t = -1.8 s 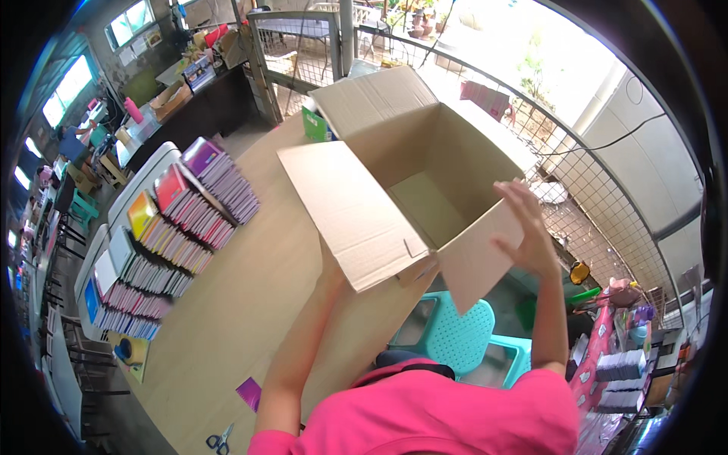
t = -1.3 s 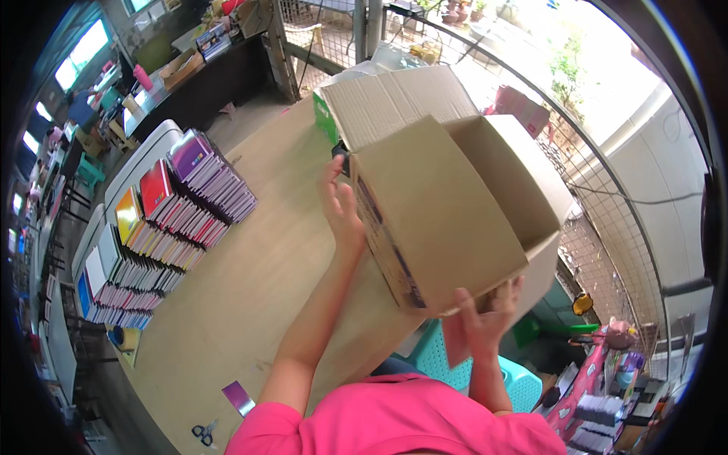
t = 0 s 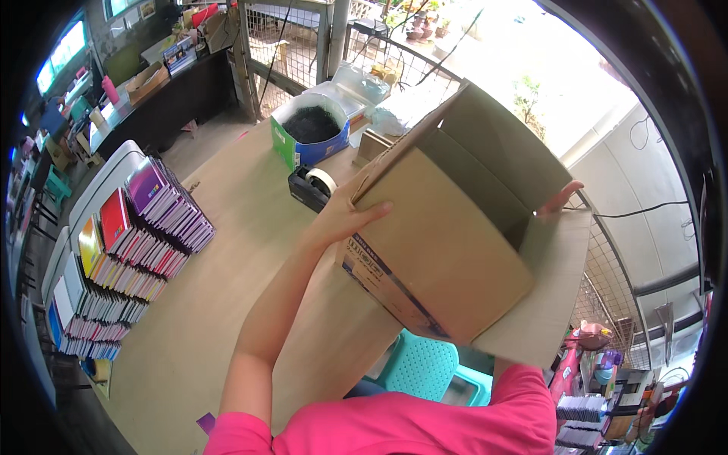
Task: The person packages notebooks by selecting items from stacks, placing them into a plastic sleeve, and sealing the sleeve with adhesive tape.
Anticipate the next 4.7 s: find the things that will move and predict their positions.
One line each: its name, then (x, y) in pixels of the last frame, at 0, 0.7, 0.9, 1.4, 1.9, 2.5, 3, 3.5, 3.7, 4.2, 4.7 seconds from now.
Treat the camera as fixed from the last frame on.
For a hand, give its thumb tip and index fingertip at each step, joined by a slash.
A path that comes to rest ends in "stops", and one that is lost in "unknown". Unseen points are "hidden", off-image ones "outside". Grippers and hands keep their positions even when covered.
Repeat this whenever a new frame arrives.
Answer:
open cardboard box: (461, 227) (454, 236) (447, 235) (434, 236) stops
black tape dispenser: (312, 188) (312, 188) (312, 188) (312, 188) (301, 202) (264, 325) stops
clear plastic sheets: hidden hidden hidden hidden hidden hidden (365, 86) (365, 86) (379, 84) (373, 39) (201, 160)
left hand: (391, 208)/(377, 166) (377, 184)/(370, 170) (351, 183)/(341, 157) (288, 254)/(267, 245) (241, 434)/(227, 431) (245, 441)/(236, 437) (241, 411)/(236, 409) (246, 372)/(247, 376) (251, 366)/(253, 371) (271, 428)/(279, 426) (234, 439)/(222, 446)
right hand: (575, 208)/(558, 186) (553, 200)/(546, 186) (542, 219)/(540, 207) (306, 286)/(311, 260) (305, 199)/(297, 167) (253, 312)/(256, 272) (312, 106)/(329, 102) (380, 102)/(395, 92) (391, 93)/(406, 87) (385, 46)/(395, 48) (205, 173)/(210, 164)

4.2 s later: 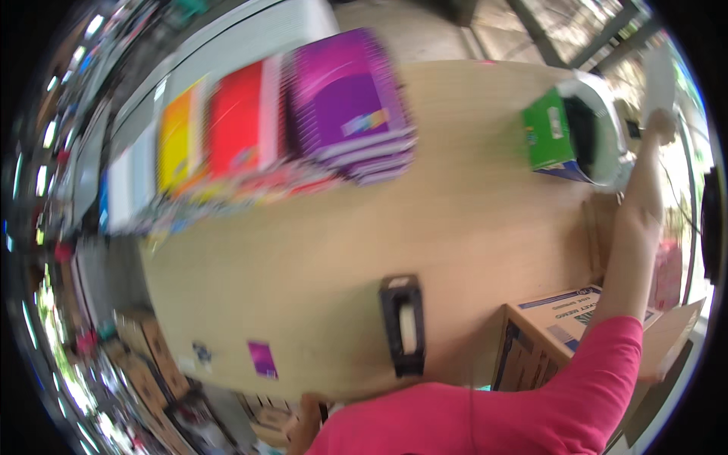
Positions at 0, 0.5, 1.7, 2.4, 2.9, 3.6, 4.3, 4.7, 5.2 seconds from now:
black tape dispenser: (403, 325) (403, 325) (403, 325) (412, 326) (482, 319) stops
clear plastic sheets: (657, 85) (470, 101) (310, 334) stops
purple cover card: (263, 359) (263, 361) (187, 285) (165, 281) stops
blue-handled scissors: (202, 354) (202, 354) (178, 326) (165, 261) (155, 274) (160, 282) stops
left hand: (313, 365)/(319, 362) (274, 369)/(258, 369) (184, 322)/(175, 321) (162, 263)/(154, 264) (177, 278)/(167, 269) (188, 258)/(189, 253) (384, 409)/(397, 406) (402, 387)/(411, 373) (399, 389)/(407, 375)
right hand: (666, 109)/(671, 119) (504, 169)/(505, 143) (190, 277)/(191, 260) (395, 356)/(430, 367) (468, 354)/(508, 346) outside (479, 412)/(477, 407) (555, 429)/(561, 429) (478, 375)/(481, 372)

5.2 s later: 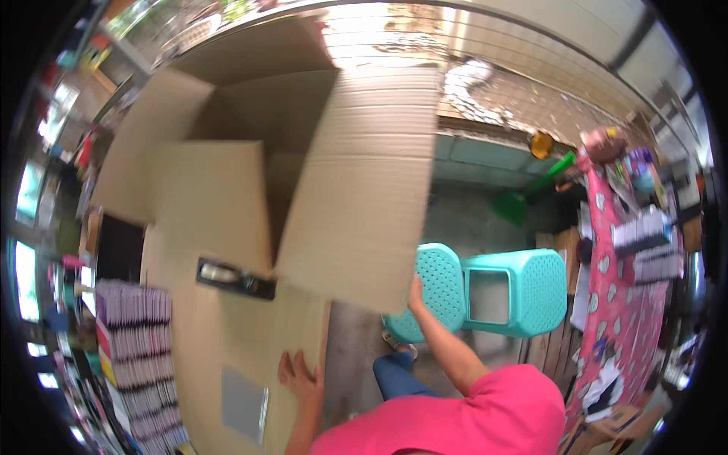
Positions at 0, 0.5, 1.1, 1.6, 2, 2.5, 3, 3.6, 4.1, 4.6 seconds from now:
black tape dispenser: (235, 279) (235, 279) (235, 279) (235, 279) (235, 279) (235, 279) (237, 266) (240, 298) (218, 314) (218, 314)
clear plastic sheets: (245, 405) (239, 406) (263, 397) (242, 403) (245, 415) (253, 393) (254, 377) (259, 362) (247, 385) (247, 385)
green spiral notebook: (115, 393) (115, 393) (115, 393) (115, 393) (115, 393) (115, 393) (115, 393) (115, 393) (115, 393) (109, 411)
left hand: (319, 370)/(298, 357) (269, 422)/(243, 419) (238, 411)/(216, 404) (240, 413)/(238, 409) (232, 417)/(237, 410) (244, 399)/(230, 395) (276, 383)/(253, 372) (285, 365)/(258, 355) (175, 449)/(168, 452) (134, 434)/(132, 433)
right hand: (391, 277)/(394, 271) (300, 394)/(294, 384) (241, 378)/(234, 380) (225, 412)/(233, 376) (227, 413)/(228, 389) (296, 383)/(297, 376) (259, 283)/(257, 250) (261, 320)/(254, 286) (173, 401)/(167, 400) (114, 396)/(105, 388)

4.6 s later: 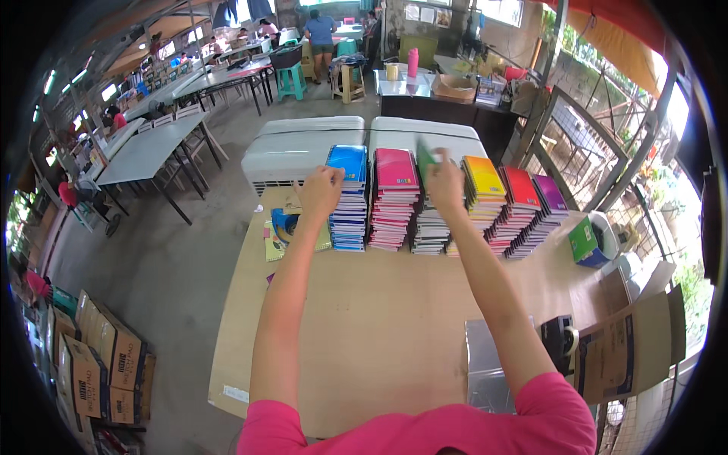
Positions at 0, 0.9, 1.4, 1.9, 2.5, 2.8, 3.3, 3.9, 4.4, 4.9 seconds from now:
blue spiral notebook: (347, 163) (330, 140) (333, 169) (327, 176) (343, 184) (417, 184) (417, 195) hidden hidden hidden
pink spiral notebook: (395, 167) (395, 167) (392, 169) (391, 168) (370, 148) (389, 177) (394, 193) (447, 210) (484, 223) hidden
green spiral notebook: (430, 163) (440, 175) (440, 175) (440, 175) (440, 175) (451, 174) (447, 154) (469, 206) (515, 218) (527, 267)
yellow spiral notebook: (483, 175) (483, 175) (483, 175) (483, 175) (483, 175) (483, 175) (483, 175) (482, 173) (462, 192) (480, 214)
red spiral notebook: (520, 187) (520, 187) (520, 187) (520, 187) (520, 187) (520, 187) (520, 187) (520, 187) (520, 186) (515, 223)
left hand: (341, 172)/(336, 166) (321, 141)/(313, 145) (320, 163)/(327, 164) (315, 172)/(314, 168) (323, 167)/(336, 164) (364, 170)/(374, 167) (365, 167)/(382, 167) (418, 189)/(425, 188) (445, 180)/(454, 180) (473, 202)/(482, 203)
right hand: (431, 170)/(438, 156) (335, 131)/(344, 126) (401, 159)/(401, 155) (389, 169)/(393, 162) (378, 134)/(386, 138) (444, 161)/(450, 157) (440, 143)/(444, 142) (480, 179)/(485, 167) (500, 187)/(506, 173) (532, 213)/(524, 205)

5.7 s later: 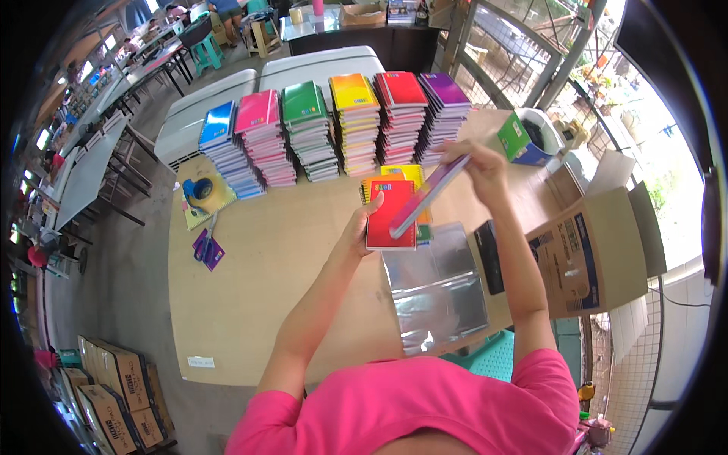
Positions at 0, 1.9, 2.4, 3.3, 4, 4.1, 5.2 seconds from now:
clear plastic sheets: (436, 287) (436, 287) (436, 287) (436, 287) (423, 303) (426, 303) (424, 295)
blue spiral notebook: hidden (423, 275) (439, 285) (423, 281) (423, 278) (423, 278) (416, 285)
left hand: (378, 194)/(398, 198) (434, 290)/(406, 259) (406, 302)/(378, 263) (404, 340)/(400, 314) (414, 332)/(409, 328) (418, 332)/(413, 328) (442, 320)/(444, 293)
right hand: (460, 159)/(450, 151) (424, 300)/(436, 253) (428, 282)/(434, 256) (431, 271)/(436, 257) (443, 335)/(443, 328) (446, 331)/(445, 327) (408, 251)/(419, 265)

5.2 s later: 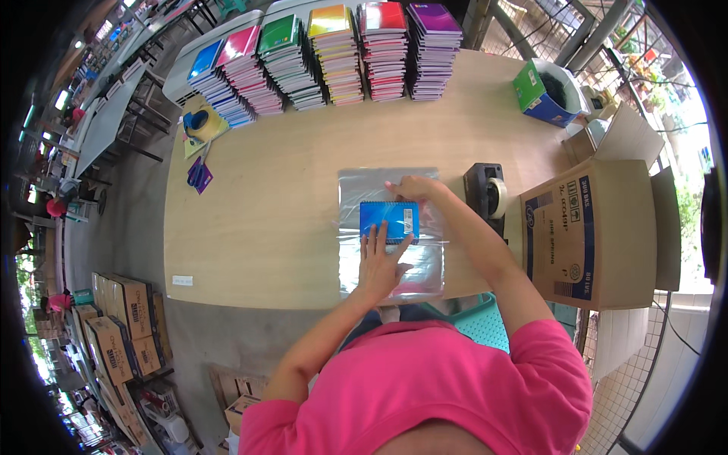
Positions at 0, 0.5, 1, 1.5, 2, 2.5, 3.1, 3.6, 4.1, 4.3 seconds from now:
left hand: (410, 266)/(414, 235) (410, 274)/(414, 242) (408, 273)/(413, 243) (412, 258)/(409, 227) (414, 256)/(406, 229) (393, 257)/(393, 232) (379, 244)/(385, 226) stops
right hand: (385, 184)/(400, 203) (401, 182)/(401, 180) (397, 182)/(394, 175) (397, 185)/(390, 185) (397, 226)/(391, 221) (392, 242)/(388, 225) (426, 235)/(419, 213) (432, 228)/(429, 217) (503, 228)/(502, 232) (501, 242)/(499, 245)

